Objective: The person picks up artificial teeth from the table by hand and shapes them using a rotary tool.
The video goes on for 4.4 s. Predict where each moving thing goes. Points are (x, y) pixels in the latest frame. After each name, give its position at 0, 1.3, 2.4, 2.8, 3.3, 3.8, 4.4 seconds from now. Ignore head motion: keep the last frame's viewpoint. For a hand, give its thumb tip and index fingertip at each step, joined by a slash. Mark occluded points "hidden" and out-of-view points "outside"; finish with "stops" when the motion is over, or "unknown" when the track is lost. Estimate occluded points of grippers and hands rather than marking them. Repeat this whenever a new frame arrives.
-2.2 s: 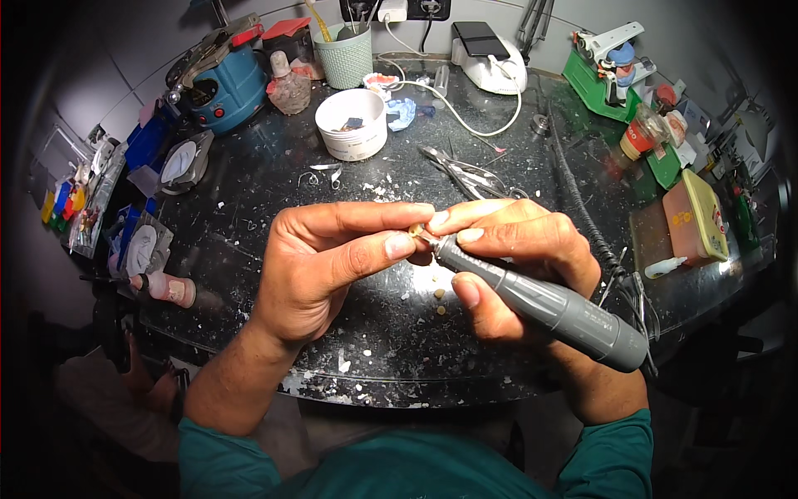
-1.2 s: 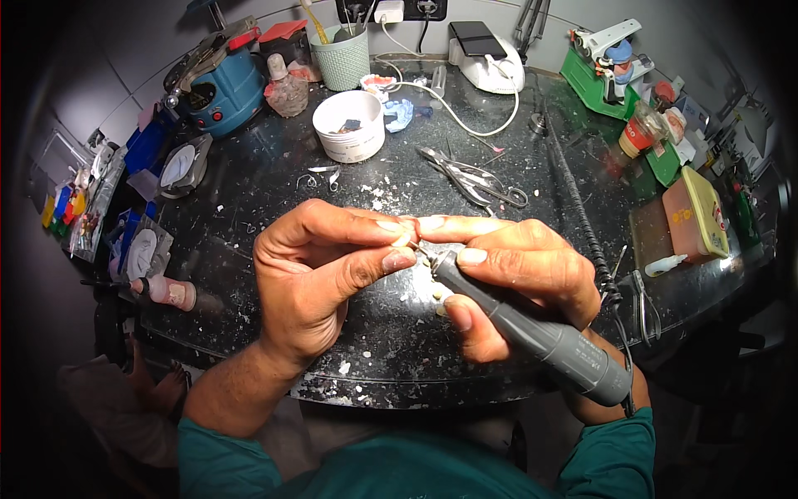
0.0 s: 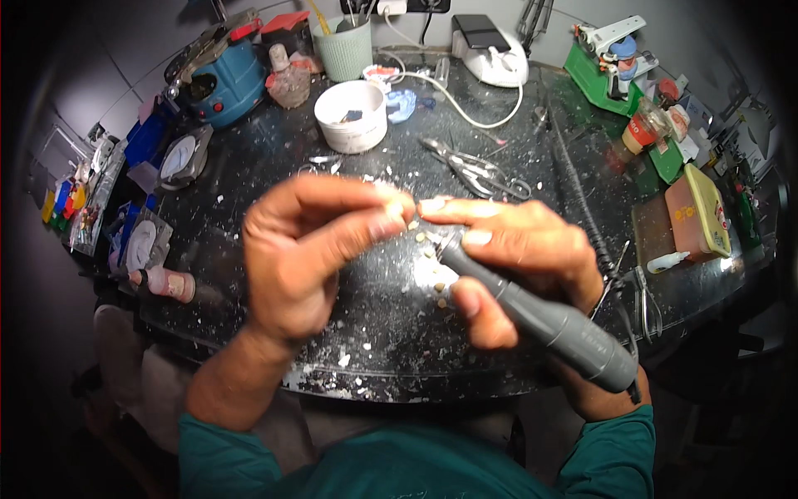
gray rotary tool handpiece: (539, 314) (552, 250) (548, 301) (534, 309) (531, 315) (531, 314) (528, 326)
small ivory artificial tooth: (394, 208) (345, 261) hidden hidden hidden hidden hidden
ivory artificial molar: hidden (331, 261) (423, 216) (403, 202) (405, 214) (406, 217) (413, 225)
left hand: (380, 224)/(377, 201) (323, 256)/(323, 248) (399, 229)/(416, 200) (375, 214)/(395, 174) (378, 229)/(393, 194) (382, 232)/(397, 197) (385, 237)/(398, 204)
right hand: (444, 275)/(474, 234) (469, 203)/(488, 168) (445, 256)/(470, 206) (439, 271)/(480, 226) (435, 284)/(473, 239) (451, 279)/(488, 238) (455, 301)/(496, 254)

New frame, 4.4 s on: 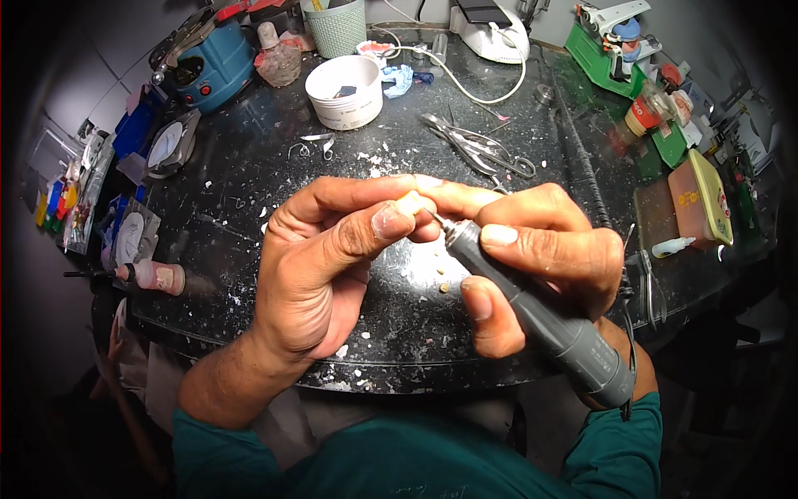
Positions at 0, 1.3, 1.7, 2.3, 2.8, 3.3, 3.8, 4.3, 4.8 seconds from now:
left hand: (378, 217)/(392, 180) (379, 224)/(393, 191) (378, 222)/(393, 193) (378, 218)/(394, 188) (380, 216)/(402, 184) (382, 216)/(397, 195) (382, 211)/(398, 189) (369, 200)/(398, 184) (373, 207)/(394, 185)
right hand: (459, 288)/(505, 234) (456, 283)/(500, 230) (454, 285)/(501, 226) (433, 275)/(474, 234) (437, 261)/(477, 218) (433, 259)/(472, 221) (434, 257)/(470, 220) (441, 262)/(487, 222) (437, 263)/(478, 217)

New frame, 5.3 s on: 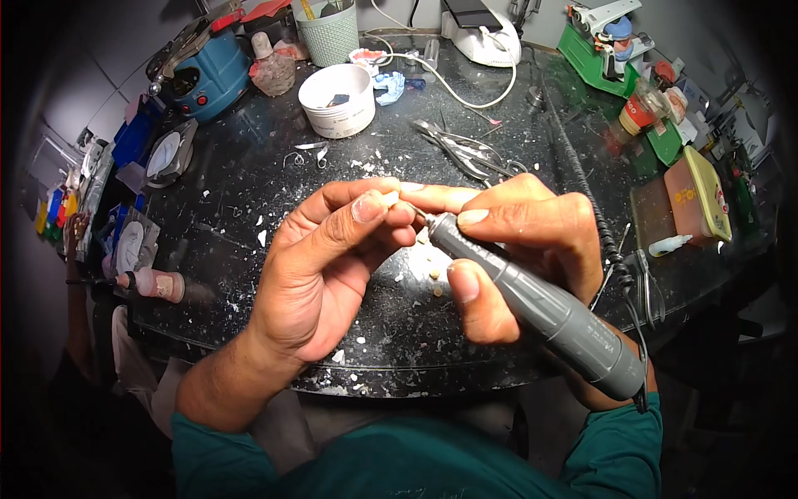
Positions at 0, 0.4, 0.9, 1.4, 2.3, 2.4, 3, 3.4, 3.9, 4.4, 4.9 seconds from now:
gray rotary tool handpiece: (539, 303) (524, 304) (518, 304) (531, 306) (535, 299) stops
left hand: (356, 203)/(388, 183) (354, 202)/(382, 186) (357, 202)/(382, 186) (358, 203)/(385, 162) (369, 220)/(394, 172) (369, 221)/(396, 173) (368, 226)/(392, 180) (369, 228)/(395, 184) (365, 235)/(389, 187) (365, 239)/(389, 192) (366, 236)/(398, 184)
right hand: (434, 263)/(470, 216) (420, 264)/(459, 216) (419, 263)/(449, 217) (422, 268)/(470, 218) (442, 268)/(468, 222) (441, 268)/(468, 221) (434, 275)/(468, 225) (429, 274)/(458, 227) (429, 272)/(450, 232) (424, 272)/(451, 238) (435, 277)/(469, 231)

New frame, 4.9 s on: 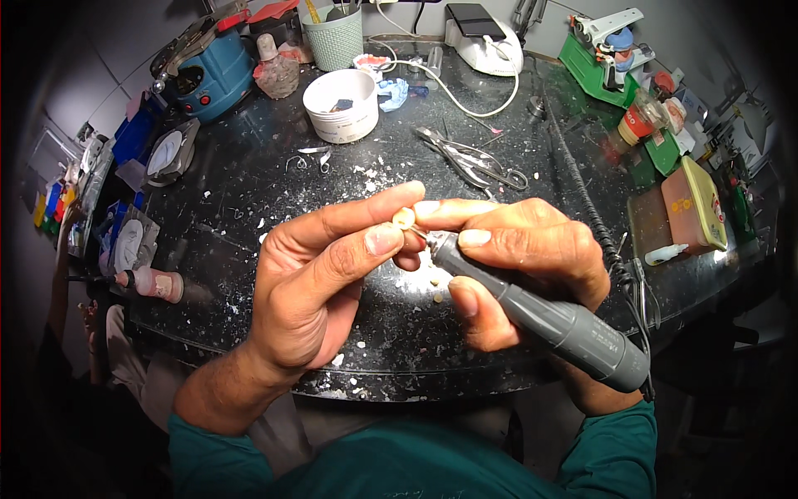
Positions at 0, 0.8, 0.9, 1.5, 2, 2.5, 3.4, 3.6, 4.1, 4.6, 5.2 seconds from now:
gray rotary tool handpiece: (541, 309) (544, 307) (544, 307) (545, 305) (538, 298) (549, 305) (541, 290) (563, 235) (558, 228) (555, 230) (555, 235)
ivory artificial molar: (404, 218) (404, 223) (404, 222) (402, 217) (403, 218) (404, 212) (360, 180) (314, 211) (329, 258) (324, 255) (318, 252)
left hand: (374, 241)/(405, 191) (394, 248)/(402, 204) (393, 248)/(402, 204) (388, 237)/(399, 194) (387, 236)/(401, 196) (382, 231)/(404, 191) (346, 203)/(361, 162) (315, 229)/(318, 210) (325, 269)/(330, 254) (343, 251)/(345, 245) (318, 262)/(317, 248)
right hand: (440, 282)/(476, 238) (434, 288)/(462, 243) (436, 287)/(461, 242) (442, 298)/(484, 241) (434, 280)/(456, 227) (438, 279)/(464, 233) (459, 252)/(489, 201) (479, 183)/(501, 149) (467, 180)/(486, 147) (460, 183)/(479, 149) (455, 185)/(475, 151)

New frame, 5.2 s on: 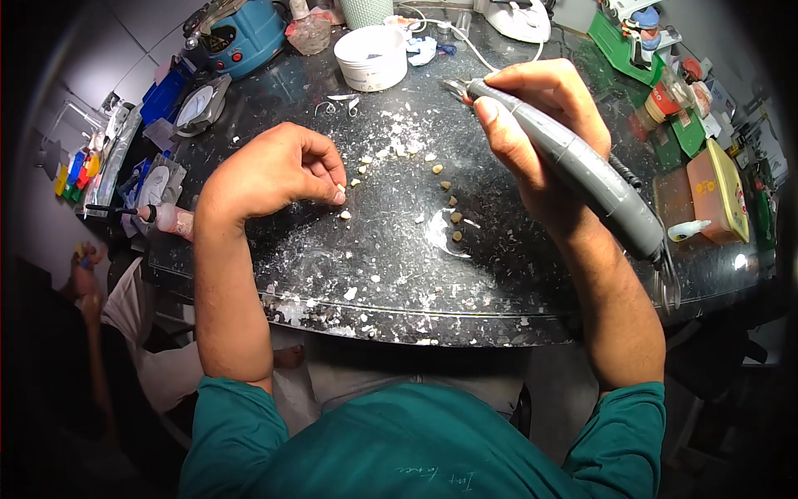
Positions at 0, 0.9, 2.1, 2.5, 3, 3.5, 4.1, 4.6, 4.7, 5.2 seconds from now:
gray rotary tool handpiece: (574, 166) (569, 164) (552, 235) (530, 239) (532, 248) (534, 239) (547, 231) (556, 217) (555, 218) (548, 219)
ivory artificial molar: (340, 190) (356, 194) hidden hidden hidden hidden hidden hidden hidden hidden
ivory artificial molar: (345, 215) (347, 210) (407, 125) (411, 126) (411, 127) (416, 135) (413, 130) (412, 130) (411, 133) (414, 136)
left hand: (339, 199)/(340, 187) (337, 212)/(330, 206) (375, 123)/(397, 112) (385, 134)/(407, 113) (378, 133)/(404, 115) (382, 135)/(410, 119) (378, 132)/(400, 118) (377, 136)/(404, 115) (378, 140)/(404, 115) (380, 145)/(404, 119)
right hand: (474, 111)/(493, 82) (470, 112)/(489, 88) (447, 209)/(489, 144) (434, 212)/(467, 158) (438, 219)/(461, 169) (443, 222)/(467, 157) (446, 211)/(478, 148) (459, 198)/(500, 138) (457, 191)/(494, 136) (454, 193)/(487, 141)

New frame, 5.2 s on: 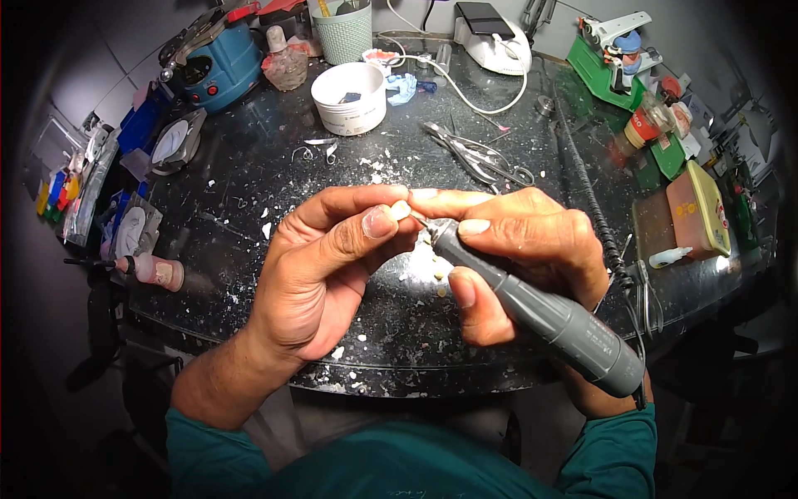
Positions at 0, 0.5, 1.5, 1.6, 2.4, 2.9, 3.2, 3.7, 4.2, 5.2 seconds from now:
gray rotary tool handpiece: (539, 306) (541, 308) (539, 304) (539, 304) (533, 301) (535, 298) (532, 298) (523, 302) (529, 301) (536, 312)
right hand: (444, 276)/(481, 229) (445, 281)/(484, 233) (430, 276)/(461, 227) (430, 275)/(460, 226) (429, 274)/(457, 227) (435, 271)/(462, 222) (434, 271)/(459, 221) (429, 267)/(456, 225) (429, 266)/(455, 225) (435, 278)/(470, 232)

